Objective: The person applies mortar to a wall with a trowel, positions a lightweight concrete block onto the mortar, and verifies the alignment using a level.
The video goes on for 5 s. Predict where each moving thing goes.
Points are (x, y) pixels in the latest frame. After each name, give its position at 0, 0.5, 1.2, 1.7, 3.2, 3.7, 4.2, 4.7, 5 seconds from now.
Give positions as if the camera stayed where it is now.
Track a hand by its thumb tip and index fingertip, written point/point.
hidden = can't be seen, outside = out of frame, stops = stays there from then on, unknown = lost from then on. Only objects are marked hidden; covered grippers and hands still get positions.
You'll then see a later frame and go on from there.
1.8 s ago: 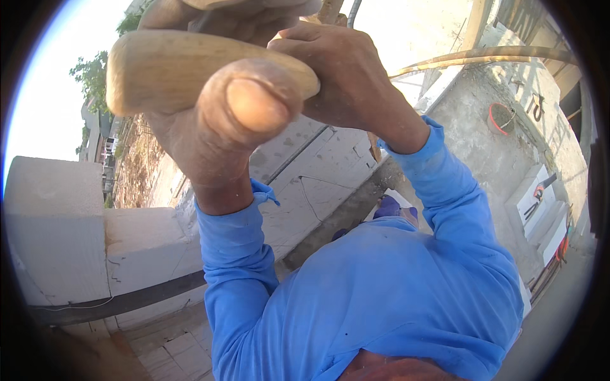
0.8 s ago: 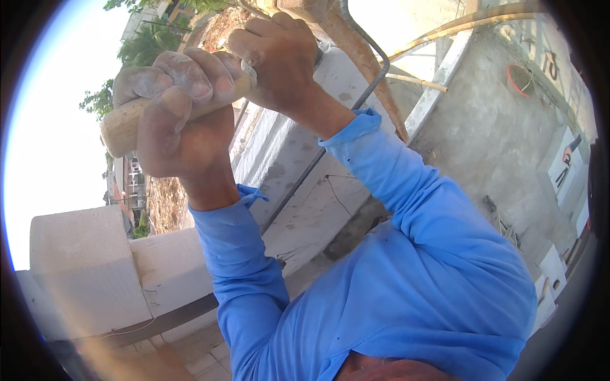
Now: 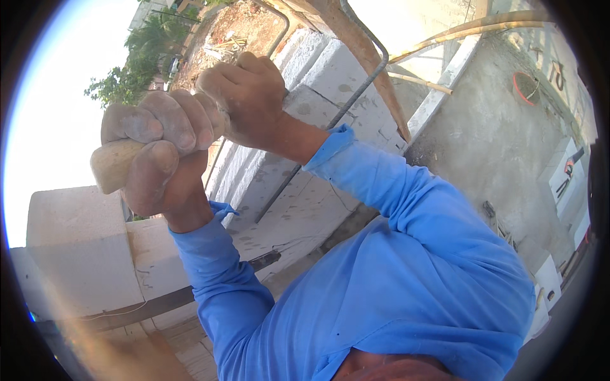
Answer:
trowel with wooden handle: (195, 129) (236, 84) (207, 87) (213, 84) (172, 271) (182, 222) (156, 236) (250, 57) (316, 87)
left hand: (155, 152)/(151, 133) (180, 109)/(173, 97) (196, 94)/(188, 85) (148, 93)/(149, 93) (166, 284)/(158, 280) (156, 263)/(147, 259) (160, 270)/(155, 268) (208, 224)/(206, 215) (227, 249)/(224, 245)
right hand: (206, 96)/(205, 88) (221, 63)/(227, 53) (226, 69)/(234, 58) (214, 68)/(214, 52) (187, 225)/(189, 222) (191, 196)/(192, 194) (191, 205)/(192, 198) (222, 88)/(202, 97) (248, 96)/(259, 107)

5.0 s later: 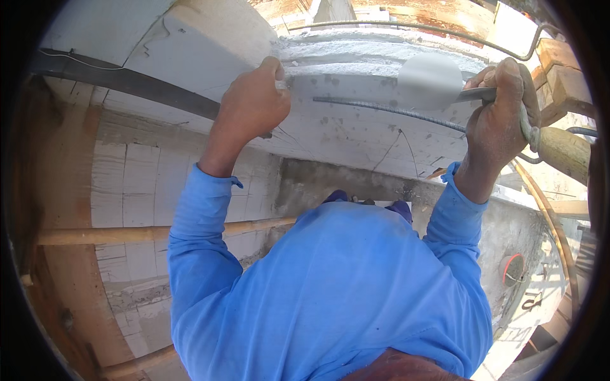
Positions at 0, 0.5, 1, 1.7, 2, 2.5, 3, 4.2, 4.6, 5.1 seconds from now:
trowel with wooden handle: (536, 138) (541, 124) (463, 92) (364, 10) outside (371, 38) hidden (569, 235) (575, 163) hidden
bent steel rebar: (434, 119) (434, 119) (434, 119) (434, 119) (434, 119) (434, 119) (434, 119) (493, 142) (493, 135) (463, 98)
left hand: (269, 89)/(268, 83) (318, 86)/(309, 79) (358, 125)/(354, 119) (332, 141)/(327, 139) (317, 142)/(313, 141) (310, 147)/(305, 147) (296, 149)/(295, 148) (443, 139)/(448, 124) (406, 114)/(402, 108) (400, 88)/(390, 83)
right hand: (504, 65)/(490, 73) (507, 40)/(487, 53) outside/(404, 17) (320, 11)/(312, 14) outside (320, 22)/(313, 14) unknown

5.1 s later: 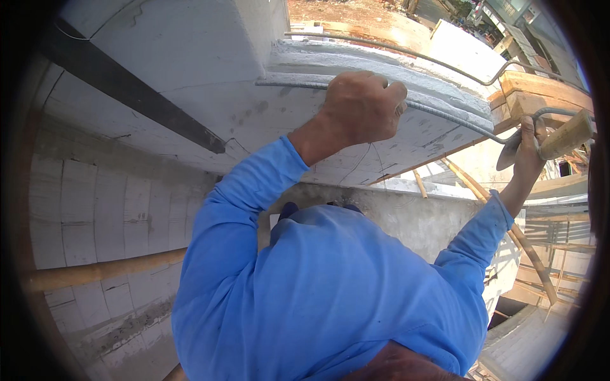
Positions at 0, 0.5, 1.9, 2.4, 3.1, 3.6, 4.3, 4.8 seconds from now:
trowel with wooden handle: (545, 148) (555, 195) (503, 106) (490, 105) (533, 111) (527, 104) (535, 101) (532, 114)
bent steel rebar: (448, 116) (447, 148) (462, 102) (472, 106) (488, 113) (479, 109) (452, 102) (462, 101)
left hand: (398, 104)/(392, 100) (401, 127)/(397, 126) (414, 89)/(407, 85) (441, 89)/(435, 89) (444, 100)/(436, 89) (462, 88)/(450, 80) (435, 113)/(421, 101) (392, 103)/(369, 96)
right hand: (528, 116)/(526, 117) (537, 156)/(530, 159) (506, 109)/(511, 105) (501, 112)/(503, 108) (533, 97)/(538, 98) (533, 99)/(535, 100) (527, 92)/(534, 93) (522, 98)/(529, 97)

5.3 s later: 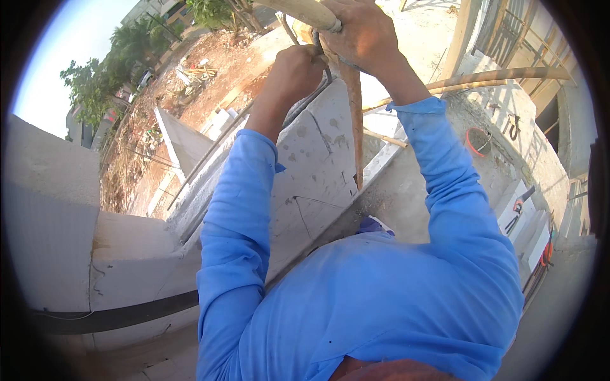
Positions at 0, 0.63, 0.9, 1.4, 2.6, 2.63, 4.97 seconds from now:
bent steel rebar: (310, 98) (299, 110) (301, 110) (316, 93) (318, 95) (316, 96) (302, 112)
bent steel rebar: (229, 129) (282, 76) (279, 79) (225, 135) (225, 137) (221, 141) (264, 91)
left hand: (324, 59)/(319, 59) (273, 74)/(263, 82) (276, 77)/(271, 80) (315, 37)/(313, 30) outside outside (299, 141)/(279, 150)
right hand: (332, 28)/(333, 17) (333, 32)/(338, 22) (332, 24)/(328, 14) (332, 30)/(330, 19) outside outside unknown

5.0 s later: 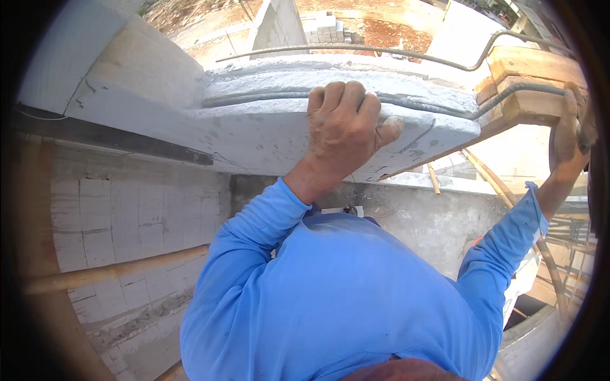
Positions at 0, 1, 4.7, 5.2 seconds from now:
bent steel rebar: (424, 107) (435, 105) (385, 191) (423, 192)
left hand: (395, 123)/(372, 112) (409, 128)/(387, 118) (318, 184)/(268, 166) (334, 177)/(317, 170)

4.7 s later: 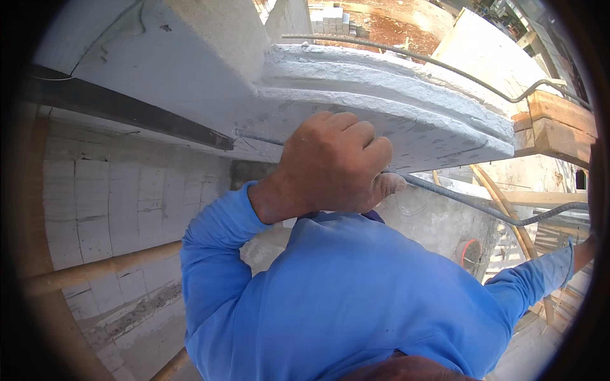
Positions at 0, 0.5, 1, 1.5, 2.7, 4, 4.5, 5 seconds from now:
trowel with wooden handle: hidden hidden (520, 110) (486, 74) (529, 115) (551, 134) (520, 139) (434, 47)
bent steel rebar: (457, 197) (465, 197) (457, 173) stops
left hand: (409, 187)/(357, 163) (391, 176)/(377, 168) (470, 91)/(457, 66) (432, 64)/(427, 51) (506, 90)/(487, 84) (533, 127)/(526, 107) (542, 131)/(550, 128) (461, 67)/(468, 72)

